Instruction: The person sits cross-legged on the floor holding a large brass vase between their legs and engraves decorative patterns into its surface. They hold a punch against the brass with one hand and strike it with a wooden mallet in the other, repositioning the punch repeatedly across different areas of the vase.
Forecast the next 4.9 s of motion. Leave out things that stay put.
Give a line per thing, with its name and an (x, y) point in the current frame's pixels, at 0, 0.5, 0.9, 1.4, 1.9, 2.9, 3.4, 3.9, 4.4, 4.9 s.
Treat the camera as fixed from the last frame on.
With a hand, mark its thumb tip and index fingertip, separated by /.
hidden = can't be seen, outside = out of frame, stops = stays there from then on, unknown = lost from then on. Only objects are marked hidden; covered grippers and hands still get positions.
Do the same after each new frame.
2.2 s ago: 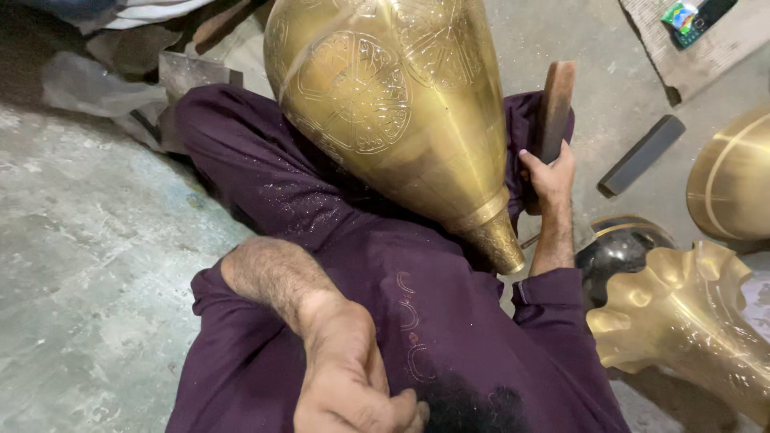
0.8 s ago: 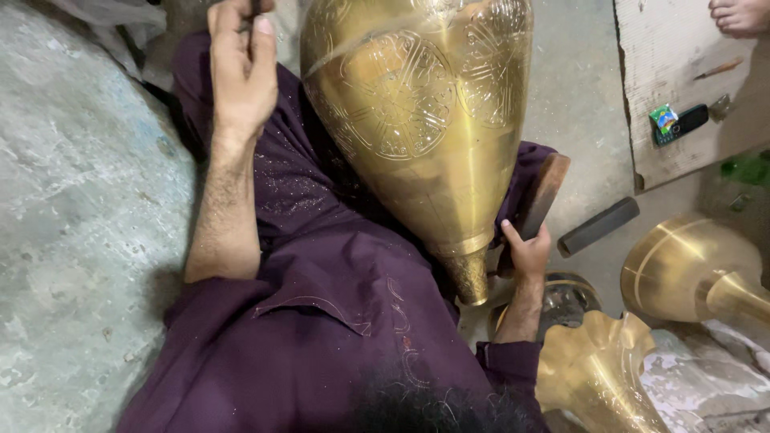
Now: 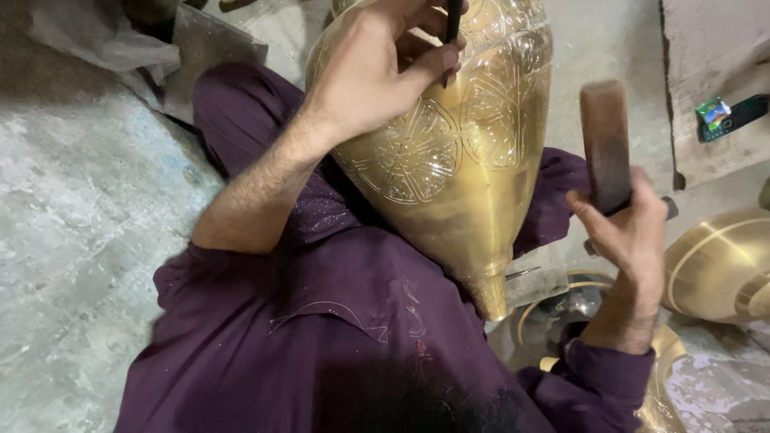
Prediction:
dark metal engraving punch: (452, 34) (451, 34) (439, 48) (449, 41) (455, 40) (492, 32) (509, 46) (518, 79) (520, 99) (510, 115)
wooden bar mallet: (606, 156) (592, 76) (651, 45) hidden hidden (655, 3) (740, 35) (709, 87) (592, 133) (637, 171)
left hand: (449, 53)/(445, 18) (451, 59)/outside (447, 69)/(441, 29) (448, 69)/(443, 24) (450, 70)/outside (472, 71)/(498, 0) (477, 80)/(529, 22) (481, 96)/(543, 63) (479, 113)/(539, 94) (471, 122)/(525, 118)
right hand: (570, 194)/(603, 181) (615, 116)/(644, 75) (620, 82)/(641, 57) (614, 57)/(629, 42) (612, 43)/(623, 39) (637, 43)/outside (625, 72)/(679, 46) (596, 121)/(636, 109) (571, 146)/(610, 140) (572, 158)/(605, 154)

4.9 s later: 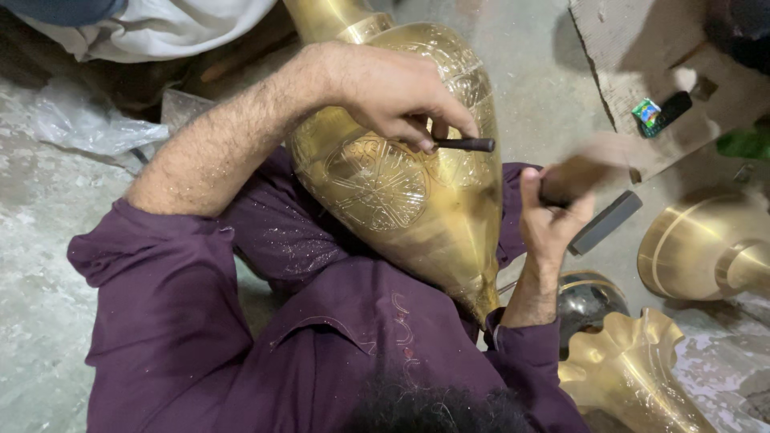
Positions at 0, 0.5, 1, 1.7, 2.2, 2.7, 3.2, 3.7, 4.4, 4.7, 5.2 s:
dark metal engraving punch: (460, 144) (397, 79) (394, 86) (381, 91) (390, 110) (385, 125) (381, 139) (377, 152) (470, 97) (473, 114) (464, 102)
wooden bar mallet: (580, 174) (513, 122) (558, 35) (450, 21) (420, 58) (420, 110) (474, 131) (481, 124) (530, 171) (614, 161) (608, 115)
left hand: (428, 155)/(473, 145) (401, 103)/(389, 46) (397, 108)/(385, 68) (391, 110)/(371, 78) (391, 121)/(371, 107) (396, 134)/(389, 123) (392, 126)/(391, 112) (398, 129)/(383, 114) (438, 120)/(472, 92) (435, 133)/(477, 113) (436, 126)/(471, 96)
right hand: (525, 171)/(551, 164) (519, 148)/(542, 126) (544, 54)/(561, 51) (528, 10)/outside (493, 47)/(523, 15) (568, 61)/(541, 45) (574, 101)/(546, 83) (606, 99)/(589, 86) (522, 196)/(546, 178) (536, 172)/(564, 161) (542, 147)/(572, 136)

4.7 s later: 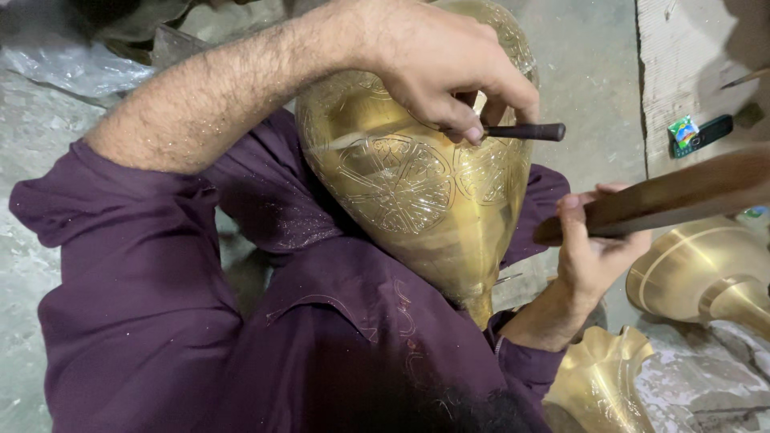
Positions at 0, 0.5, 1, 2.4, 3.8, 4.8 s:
dark metal engraving punch: (520, 132) (514, 118) (493, 89) (469, 82) hidden (429, 99)
wooden bar mallet: (656, 202) (666, 153) (624, 80) (649, 47) (444, 117) (496, 44)
left hand: (471, 146)/(525, 131) (475, 139)/(524, 113) (462, 116)/(499, 66) (451, 118)/(470, 65) (411, 135)/(394, 119) (435, 107)/(417, 80)
right hand: (566, 195)/(600, 188) (581, 172)/(618, 167) (622, 129)/(669, 112) (616, 84)/(668, 51) (641, 113)/(636, 90) (675, 47)/(682, 43)

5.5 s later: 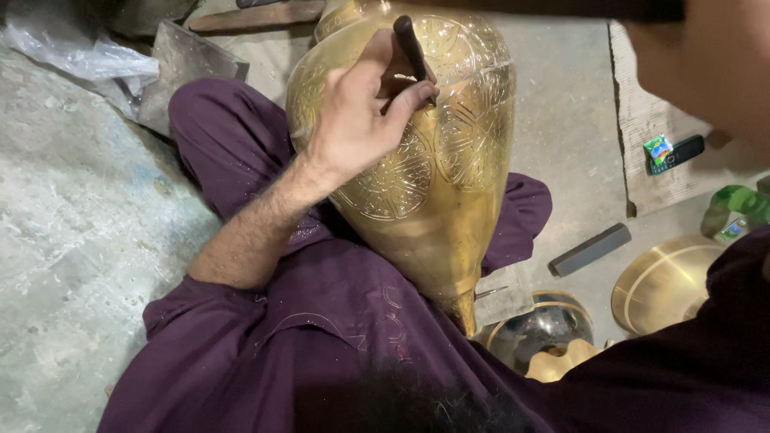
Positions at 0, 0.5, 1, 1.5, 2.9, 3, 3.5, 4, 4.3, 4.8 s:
dark metal engraving punch: (415, 58) (416, 65) (422, 66) (439, 63) (439, 69) (448, 68) (468, 82) (440, 81) (408, 86) (406, 120)
wooden bar mallet: (565, 7) (683, 31) (544, 35) (658, 29) (536, 113) (529, 123) (610, 82) (655, 68) (602, 51) (494, 71)
left hand: (422, 87)/(411, 55) (425, 92)/(409, 45) (426, 89)/(414, 50) (432, 95)/(429, 74) (429, 100)/(440, 44) (437, 99)/(454, 45) (447, 108)/(480, 62) (430, 112)/(435, 71) (412, 115)/(404, 81) (406, 126)/(394, 100)
right hand: (622, 35)/(624, 37) (609, 46)/(610, 48) (593, 48)/(598, 54) (603, 51)/(618, 42) (540, 150)/(568, 121) (538, 160)/(567, 130) (589, 124)/(631, 97) (605, 98)/(630, 77) (596, 86)/(616, 67) (583, 88)/(573, 34)

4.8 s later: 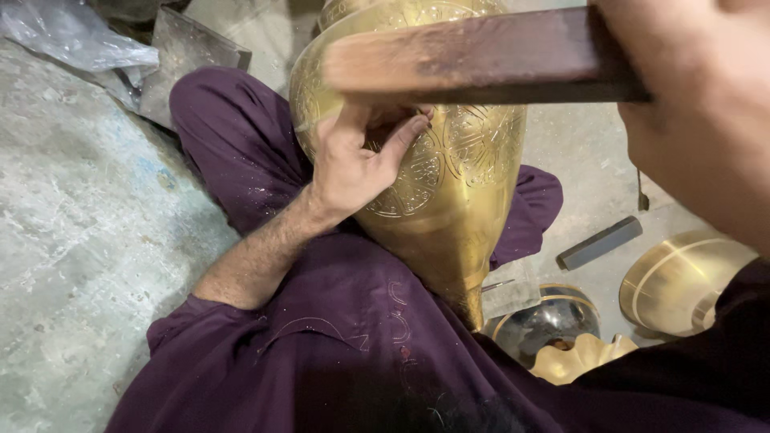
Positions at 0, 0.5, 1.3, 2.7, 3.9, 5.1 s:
dark metal engraving punch: (415, 113) (416, 100) (430, 100) (417, 80) (454, 61) (468, 63)
wooden bar mallet: (511, 60) (487, 30) (535, 17) (589, 19) (660, 3) (594, 5)
left hand: (415, 119)/(403, 91) (424, 121)/(417, 92) (427, 122)/(430, 102) (428, 99)/(412, 61) (448, 92)/(454, 31) (458, 98)/(472, 43)
right hand: (609, 79)/(601, 18) (564, 69)/(581, 19) (606, 72)/(600, 22) (609, 31)/(625, 58) (605, 36)/outside (590, 64)/outside

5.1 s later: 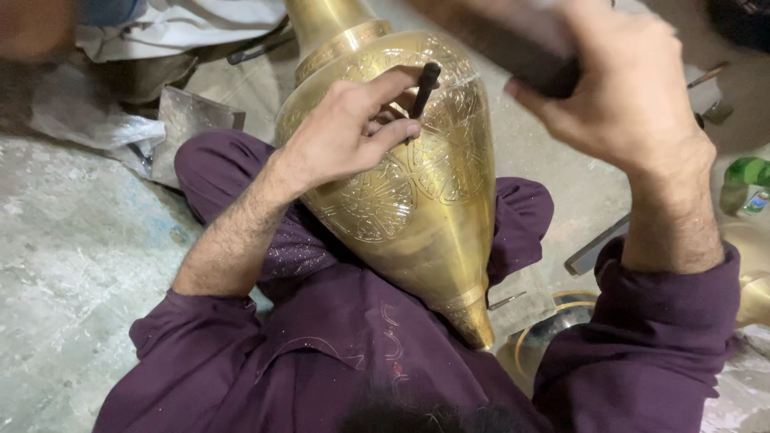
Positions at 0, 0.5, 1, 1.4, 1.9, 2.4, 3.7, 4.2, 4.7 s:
dark metal engraving punch: (421, 99) (427, 98) (425, 102) (418, 106) (417, 109) (412, 110) (383, 100) (394, 94) (401, 91)
wooden bar mallet: (511, 38) (517, 33) (491, 54) (479, 59) (494, 40) (557, 35) (568, 38) (516, 38) (469, 38)
left hand: (418, 130)/(422, 82) (418, 129)/(427, 90) (418, 128)/(428, 86) (415, 128)/(415, 98) (412, 137)/(415, 98) (410, 139)/(413, 99) (392, 123)/(377, 85) (395, 121)/(389, 74) (398, 120)/(392, 92)
right hand: (522, 86)/(553, 24) (509, 92)/(538, 38) (518, 86)/(545, 33) (522, 83)/(545, 39) (522, 85)/(549, 40) (546, 90)/(555, 47) (529, 52)/(555, 43) unknown

